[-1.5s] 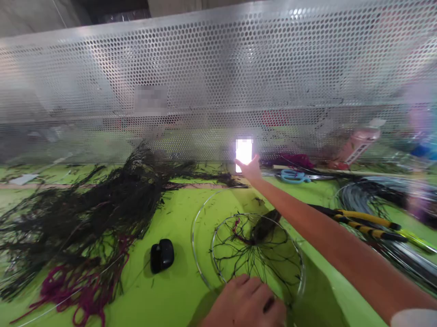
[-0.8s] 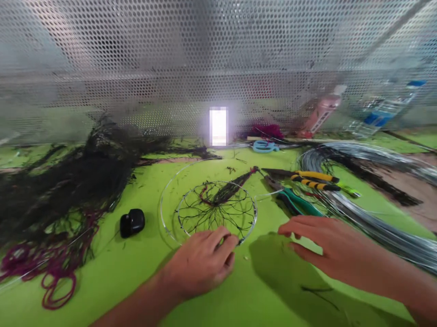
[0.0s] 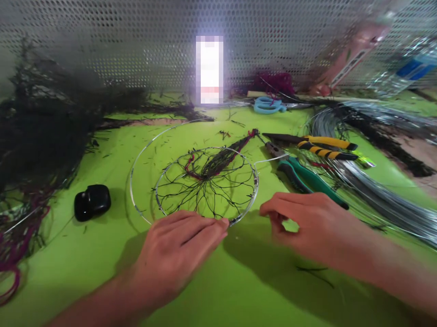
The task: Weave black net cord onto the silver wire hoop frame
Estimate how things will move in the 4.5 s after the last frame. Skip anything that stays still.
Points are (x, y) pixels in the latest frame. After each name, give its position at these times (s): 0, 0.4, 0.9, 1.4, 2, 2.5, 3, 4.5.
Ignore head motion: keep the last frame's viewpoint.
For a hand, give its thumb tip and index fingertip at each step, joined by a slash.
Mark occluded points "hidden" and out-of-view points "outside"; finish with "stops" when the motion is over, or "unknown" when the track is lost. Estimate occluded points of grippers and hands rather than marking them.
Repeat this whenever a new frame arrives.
silver wire hoop with black net: (205, 186) (206, 183) (210, 186) (212, 189) (219, 186) (218, 186) (223, 186) (223, 187)
left hand: (222, 228)/(228, 228) (224, 227)/(226, 228) (230, 229)/(236, 231) (230, 252)/(242, 237) (240, 231)/(240, 230) (236, 231)/(243, 236) (244, 235)/(243, 221) (244, 232)/(247, 240)

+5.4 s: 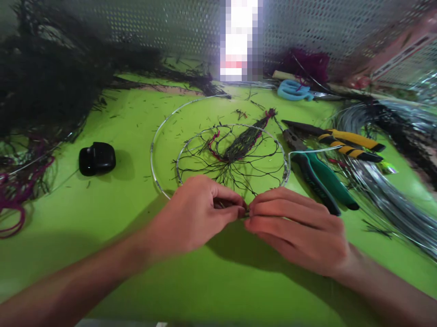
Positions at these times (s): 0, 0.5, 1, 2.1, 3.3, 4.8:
silver wire hoop with black net: (231, 166) (228, 169) (228, 169) (230, 177) (237, 189) (234, 188)
left hand: (243, 213)/(250, 223) (237, 219)/(246, 230) (230, 215)/(237, 234) (244, 220)/(246, 217) (245, 233)/(254, 243) (247, 235)/(248, 246)
right hand: (253, 224)/(246, 231) (251, 223)/(245, 231) (246, 215)/(246, 218) (261, 219)/(256, 219) (265, 256)/(267, 280) (279, 258)/(253, 247)

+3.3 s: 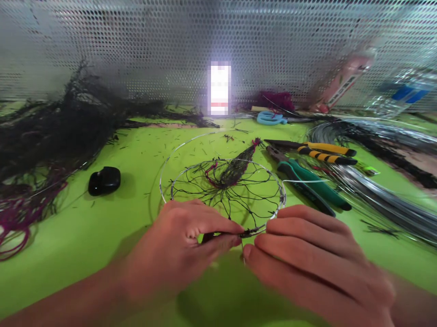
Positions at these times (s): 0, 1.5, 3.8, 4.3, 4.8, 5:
silver wire hoop with black net: (225, 192) (222, 190) (219, 191) (223, 187) (223, 182) (222, 182)
left hand: (238, 234)/(247, 244) (239, 234)/(241, 245) (235, 240)/(238, 245) (242, 233)/(239, 238) (234, 216)/(239, 213) (236, 215)/(239, 216)
right hand: (257, 252)/(261, 277) (266, 247)/(244, 243) (251, 232)/(240, 227) (257, 224)/(251, 219) (246, 225)/(240, 240) (240, 226)/(240, 249)

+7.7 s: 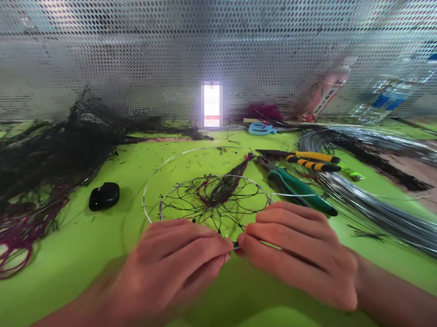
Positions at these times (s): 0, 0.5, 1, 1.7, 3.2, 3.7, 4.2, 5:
left hand: (225, 249)/(231, 251) (229, 250)/(237, 247) (229, 258)/(232, 249) (228, 254)/(228, 250) (221, 250)/(211, 270) (214, 236)/(218, 234) (218, 249)/(217, 240) (223, 246)/(223, 247)
right hand: (248, 248)/(244, 248) (244, 245)/(248, 255) (233, 245)/(233, 250) (238, 249)/(239, 262) (226, 245)/(228, 255) (237, 241)/(231, 247) (228, 244)/(232, 250) (231, 240)/(228, 254)

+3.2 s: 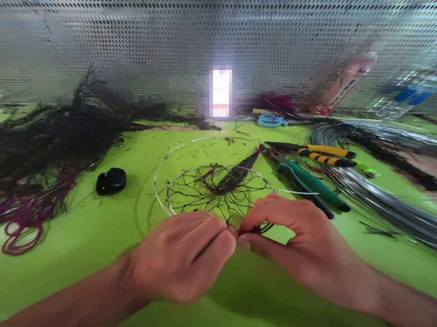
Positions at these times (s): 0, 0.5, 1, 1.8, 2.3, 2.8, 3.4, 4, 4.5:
silver wire hoop with black net: (221, 195) (224, 193) (225, 192) (224, 191) (226, 191) (229, 194) (230, 193) (229, 191) (224, 190)
left hand: (231, 237)/(220, 256) (223, 223)/(227, 222) (226, 237)/(225, 228) (231, 234)/(231, 235) (240, 229)/(239, 241) (234, 258)/(236, 249) (233, 246)/(231, 243) (233, 242)/(235, 245) (231, 236)/(229, 245)
right hand: (236, 232)/(239, 242) (248, 230)/(242, 235) (238, 232)/(242, 237) (241, 228)/(238, 242) (245, 221)/(243, 237) (245, 223)/(247, 239) (247, 237)/(244, 254) (244, 232)/(242, 252) (243, 226)/(242, 243)

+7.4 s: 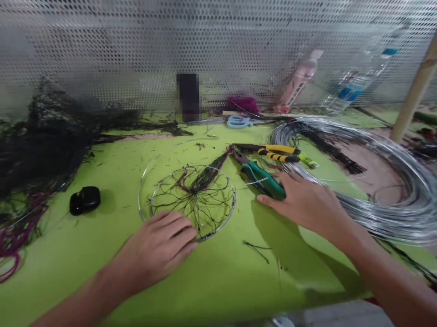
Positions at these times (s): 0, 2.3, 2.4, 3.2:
silver wire hoop with black net: (193, 199) (172, 203) (171, 202) (169, 216)
green-handled pliers: (259, 176) (276, 202) stops
left hand: (196, 240)/(196, 237) (175, 238)/(188, 229) (167, 236)/(186, 229) (177, 258)/(185, 261)
right hand: (261, 192)/(273, 180) (214, 224)/(209, 226) (214, 223)/(208, 223) (204, 243)/(206, 255)

